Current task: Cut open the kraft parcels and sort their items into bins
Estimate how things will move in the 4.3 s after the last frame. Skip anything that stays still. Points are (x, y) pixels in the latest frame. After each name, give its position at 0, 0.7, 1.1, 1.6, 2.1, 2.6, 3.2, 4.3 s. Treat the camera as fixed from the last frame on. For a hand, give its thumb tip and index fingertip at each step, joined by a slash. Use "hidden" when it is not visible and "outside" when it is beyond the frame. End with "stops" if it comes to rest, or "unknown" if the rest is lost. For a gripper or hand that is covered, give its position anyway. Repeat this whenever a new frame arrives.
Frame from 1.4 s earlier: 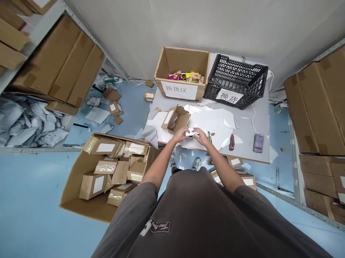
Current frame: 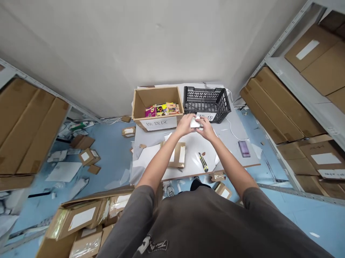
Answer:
small green and white product box: (196, 123) (193, 107) (211, 105) (211, 105) (211, 105) (211, 105) (211, 105) hidden
opened kraft box: (177, 155) (177, 155) (177, 155) (171, 154) (165, 157) (233, 168) (281, 183) hidden
left hand: (194, 128)/(196, 118) (190, 104)/(191, 91) (176, 121)/(173, 108) (186, 165)/(185, 156) (157, 171)/(162, 164) (216, 177)/(225, 167) (267, 186)/(272, 174) outside
right hand: (196, 129)/(194, 121) (197, 102)/(196, 94) (192, 115)/(191, 105) (187, 164)/(185, 156) (171, 173)/(170, 166) (226, 189)/(230, 179) (287, 201)/(302, 194) (106, 256)/(88, 246)

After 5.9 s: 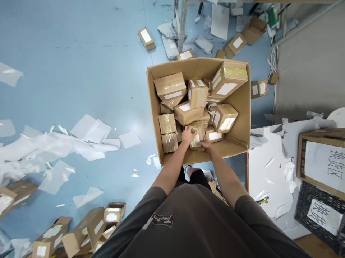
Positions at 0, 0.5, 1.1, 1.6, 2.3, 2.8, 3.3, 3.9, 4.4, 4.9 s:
kraft parcel with yellowish tape: (197, 135) (197, 134) (197, 143) stops
flat kraft parcel with white label: (189, 113) (189, 113) (189, 113) (191, 114) (190, 121) (171, 140) stops
left hand: (196, 133)/(193, 128) (190, 136)/(186, 131) (189, 144)/(184, 142) (182, 124)/(184, 113) (188, 139)/(184, 130) (177, 158)/(175, 148) (176, 156)/(175, 146) (180, 144)/(178, 138) (199, 99)/(197, 85) (199, 104)/(196, 88)

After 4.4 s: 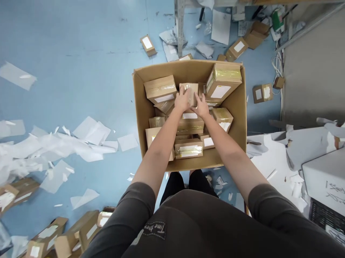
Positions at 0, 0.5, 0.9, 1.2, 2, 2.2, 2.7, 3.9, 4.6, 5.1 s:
kraft parcel with yellowish tape: (189, 149) (189, 149) (189, 149) (189, 149) (191, 151) (195, 154) (265, 191) (280, 201) (286, 199) (300, 212)
small taped kraft parcel: (189, 95) (189, 96) (190, 124) (185, 129) stops
left hand: (191, 102)/(189, 88) (191, 108)/(187, 91) (185, 134)/(179, 124) (182, 139)/(179, 127) (186, 156)/(182, 143) (188, 157)/(184, 145) (239, 179)/(253, 164) (257, 208)/(268, 196) (263, 191)/(274, 186) (294, 197)/(292, 187)
right hand: (188, 107)/(195, 92) (194, 109)/(194, 94) (189, 141)/(187, 128) (189, 148)/(186, 136) (199, 155)/(199, 141) (203, 158)/(204, 143) (253, 194)/(273, 184) (263, 209)/(274, 203) (266, 203)/(271, 199) (295, 213)/(294, 207)

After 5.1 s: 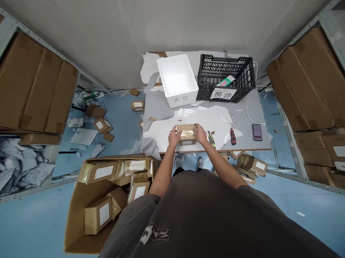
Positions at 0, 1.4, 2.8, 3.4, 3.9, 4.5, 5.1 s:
yellow and black utility knife: (211, 138) (211, 138) (211, 138) (211, 138) (211, 138) (211, 138) (211, 131)
left hand: (181, 131)/(178, 127) (183, 143)/(182, 134) (184, 139)/(181, 132) (188, 147)/(181, 135) (189, 146)/(183, 137) (185, 143)/(184, 126) (192, 140)/(181, 129)
right hand: (194, 130)/(194, 125) (194, 144)/(193, 134) (194, 139)/(192, 131) (195, 147)/(193, 137) (191, 144)/(194, 134) (194, 141)/(194, 132) (210, 133)/(210, 129)

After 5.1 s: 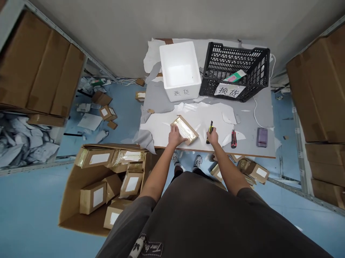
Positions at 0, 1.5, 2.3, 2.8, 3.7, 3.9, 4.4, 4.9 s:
yellow and black utility knife: (210, 130) (185, 131) (197, 142) (207, 146) (200, 126) (201, 132) (200, 135) (203, 139)
left hand: (188, 138)/(178, 124) (183, 136)/(178, 123) (184, 136)/(179, 124) (185, 135)/(184, 127) (188, 138)/(191, 131) (188, 138)/(191, 131) (189, 139)/(190, 127) (190, 134)/(192, 124)
right hand: (208, 132)/(209, 128) (188, 139)/(189, 133) (201, 149)/(199, 145) (207, 150)/(208, 148) (195, 128)/(197, 126) (200, 130)/(200, 134) (198, 135)/(200, 139) (203, 139)/(204, 144)

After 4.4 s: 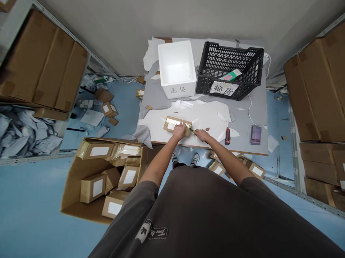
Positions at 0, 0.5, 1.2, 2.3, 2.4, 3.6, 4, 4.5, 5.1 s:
kraft parcel with yellowish tape: (177, 126) (178, 126) (178, 127) (177, 129) (177, 129) (177, 127) (174, 126) (168, 127) (169, 128)
yellow and black utility knife: (193, 131) (197, 135) (198, 132) (197, 129) (195, 126) (191, 127) (186, 116) (182, 120) (184, 131)
left hand: (183, 135)/(185, 123) (184, 130)/(187, 120) (185, 128)/(188, 123) (183, 129)/(187, 126) (183, 128)/(186, 126) (171, 129)/(170, 122) (171, 129)/(167, 123) (173, 136)/(176, 129) (175, 137)/(176, 125)
right hand: (192, 131)/(194, 135) (196, 135)/(197, 140) (196, 133)/(197, 131) (195, 130)/(195, 127) (194, 129)/(194, 127) (183, 128)/(187, 128) (179, 119)/(184, 119) (178, 123)/(182, 122) (185, 132)/(187, 134)

